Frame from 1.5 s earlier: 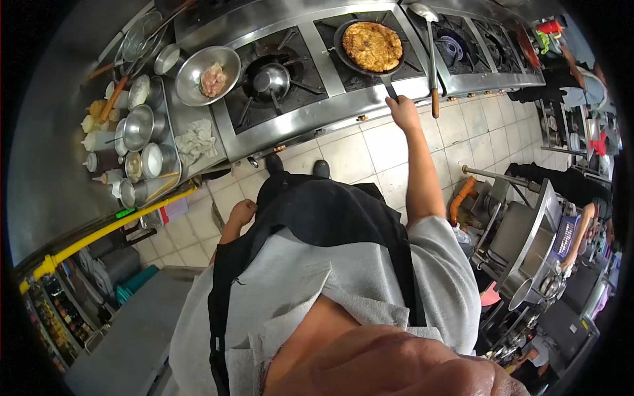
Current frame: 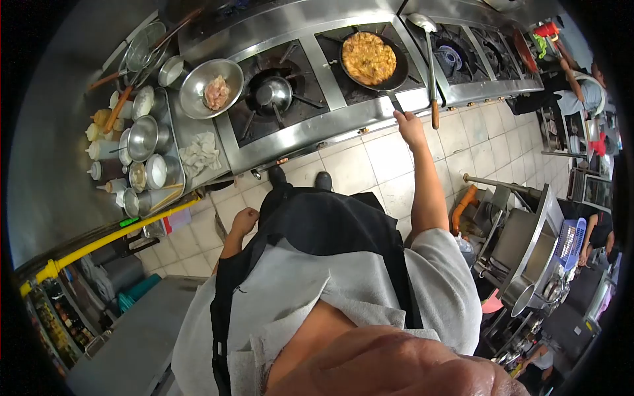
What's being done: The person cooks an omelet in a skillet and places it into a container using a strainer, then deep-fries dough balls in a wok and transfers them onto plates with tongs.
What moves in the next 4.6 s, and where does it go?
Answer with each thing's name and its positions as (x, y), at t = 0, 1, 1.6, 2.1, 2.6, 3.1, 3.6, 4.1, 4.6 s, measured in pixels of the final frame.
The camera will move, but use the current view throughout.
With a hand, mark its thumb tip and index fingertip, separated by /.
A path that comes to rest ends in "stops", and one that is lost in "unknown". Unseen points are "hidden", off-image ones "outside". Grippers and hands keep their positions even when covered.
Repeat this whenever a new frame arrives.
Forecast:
black skillet: (373, 62) (373, 54) (390, 73) (472, 144) (552, 178) (495, 176) (440, 98) (372, 60) (373, 52)
golden omelet: (369, 58) (372, 55) (384, 69) (471, 140) (550, 173) (495, 175) (440, 99) (369, 62) (372, 51)
left hand: (259, 215)/(257, 216) (260, 208)/(259, 208) (257, 215)/(254, 215) (278, 186)/(276, 185) unknown
right hand: (392, 107)/(396, 116) (379, 99)/(379, 109) (398, 133)/(396, 143) (452, 193)/(446, 200) (511, 222)/(503, 229) (471, 207)/(465, 214) (432, 164)/(430, 174) (386, 106)/(388, 117) (385, 96)/(388, 106)

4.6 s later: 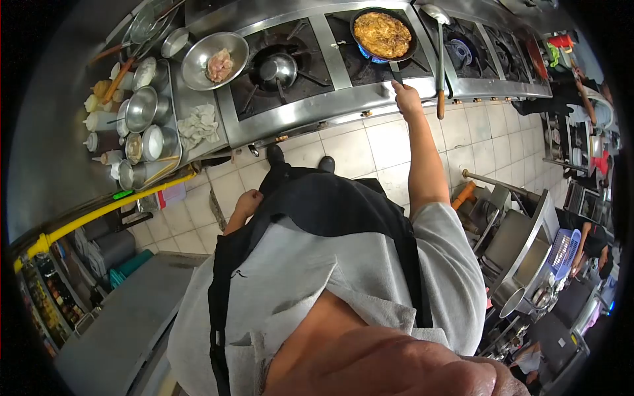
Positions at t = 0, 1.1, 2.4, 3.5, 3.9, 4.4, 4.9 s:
black skillet: (383, 36) (382, 44) (465, 94) (476, 114) (413, 60) (131, 62) (101, 38)
golden omelet: (382, 35) (383, 41) (455, 86) (466, 109) (421, 59) (192, 26) (150, 5)
left hand: (262, 196)/(260, 196) (259, 199)/(256, 201) (267, 186)/(265, 185) (267, 178)/(264, 179) (266, 159)/(265, 156) (92, 124)/(91, 126) (107, 88)/(114, 88)
right hand: (392, 81)/(395, 91) (399, 93)/(398, 103) (454, 146)/(451, 155) (461, 162)/(456, 172) (434, 155)/(434, 168) (182, 120)/(192, 131) (127, 55)/(131, 59)

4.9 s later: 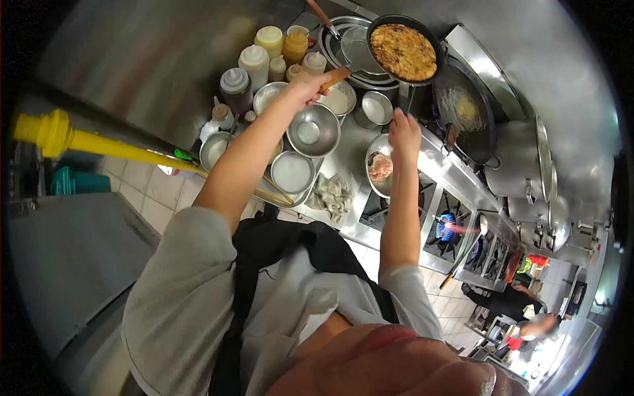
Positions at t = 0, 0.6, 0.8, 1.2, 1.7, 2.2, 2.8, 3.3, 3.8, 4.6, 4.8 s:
black skillet: (405, 50) (380, 44) (386, 43) (415, 35) (444, 48) (452, 277) (381, 321) (358, 307) (355, 306) (360, 307) (361, 308)
golden omelet: (403, 52) (370, 50) stops
brass stove knob: (425, 280) (425, 280) (425, 280) (425, 280) (425, 280) (425, 280) (404, 259) stops
left hand: (330, 77)/(330, 84) (333, 79)/(336, 87) (332, 79)/(335, 86) (319, 96)/(302, 85) (363, 239)/(369, 230) (371, 295)/(366, 291) (406, 260)/(395, 255) (407, 255)/(400, 255) stops
right hand: (398, 111)/(396, 119) (382, 85)/(387, 91) (395, 83)/(400, 88) (413, 78)/(418, 87) (442, 147)/(432, 150) (413, 343)/(406, 345) (358, 343)/(353, 347) (339, 335)/(333, 338) (336, 333)/(331, 335) (342, 333)/(337, 337) (343, 335)/(338, 338)

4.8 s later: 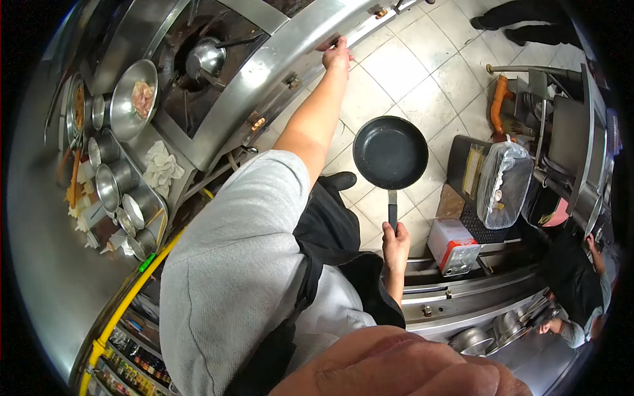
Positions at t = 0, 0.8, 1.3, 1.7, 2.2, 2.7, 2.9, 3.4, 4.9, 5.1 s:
black skillet: (390, 152) (278, 179) (231, 169) (240, 142) (245, 142) (245, 142) (245, 142) hidden hidden hidden
left hand: (343, 38)/(345, 47) (292, 260)/(278, 251) (291, 266)/(274, 260) (283, 268)/(264, 262) (286, 267)/(269, 262) (284, 270)/(274, 263) (225, 268)/(223, 263) (71, 224)/(77, 201) (37, 288)/(32, 262) unknown
right hand: (386, 224)/(386, 233) (314, 210)/(326, 207) (254, 200)/(262, 200) (236, 162)/(240, 163) (243, 171)/(250, 170) (363, 192)/(371, 190) (417, 188)/(419, 191) (377, 227)/(385, 224) (364, 238)/(367, 237) (393, 244)/(393, 243)

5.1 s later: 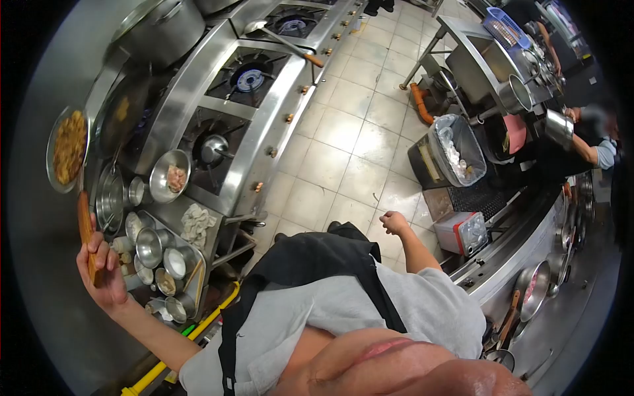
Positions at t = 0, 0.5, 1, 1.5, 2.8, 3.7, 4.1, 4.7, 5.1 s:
golden omelet: (68, 148) outside outside (401, 1) outside outside outside outside outside
wire strainer with thick wooden handle: (68, 149) outside outside outside outside outside outside outside outside
left hand: (84, 247)/(90, 218) (262, 92)/(287, 78) (365, 21)/(374, 29) (376, 10)/(377, 12) outside outside outside outside outside
right hand: (381, 218)/(383, 222) (384, 132)/(382, 132) (366, 20)/(363, 22) (409, 15)/(408, 16) outside outside outside outside outside

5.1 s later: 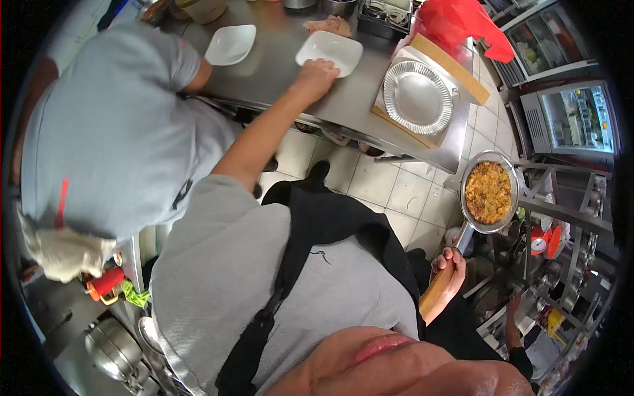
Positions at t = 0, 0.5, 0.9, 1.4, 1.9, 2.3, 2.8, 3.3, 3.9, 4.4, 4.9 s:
golden omelet: (488, 192) (485, 172) (496, 163) (469, 129) (449, 122) (445, 120) (434, 121) (434, 123) (434, 123) (434, 123) hidden
wire strainer with thick wooden handle: (489, 192) (484, 167) (496, 157) (471, 122) (479, 121) (476, 116) (483, 118) (517, 133) (584, 216) (295, 207) (230, 325)
white square dish: (329, 52) (311, 45) stops
cardboard takeout box: (421, 94) (434, 100) (432, 112) (427, 115) (425, 115) (427, 115) (430, 115) (432, 118) (441, 128) (441, 128) hidden
left hand: (331, 78)/(335, 74) (438, 65)/(455, 40) (426, 55)/(428, 40) (436, 44)/(433, 24) (433, 39)/(430, 19) unknown
right hand: (459, 252)/(455, 238) (462, 228)/(455, 212) (466, 231)/(462, 214) (448, 204)/(447, 201) (446, 202)/(446, 197) (445, 199)/(448, 193) (449, 202)/(454, 197) (476, 212)/(478, 208) (474, 214)/(477, 199) (348, 251)/(346, 239) (295, 262)/(300, 255)

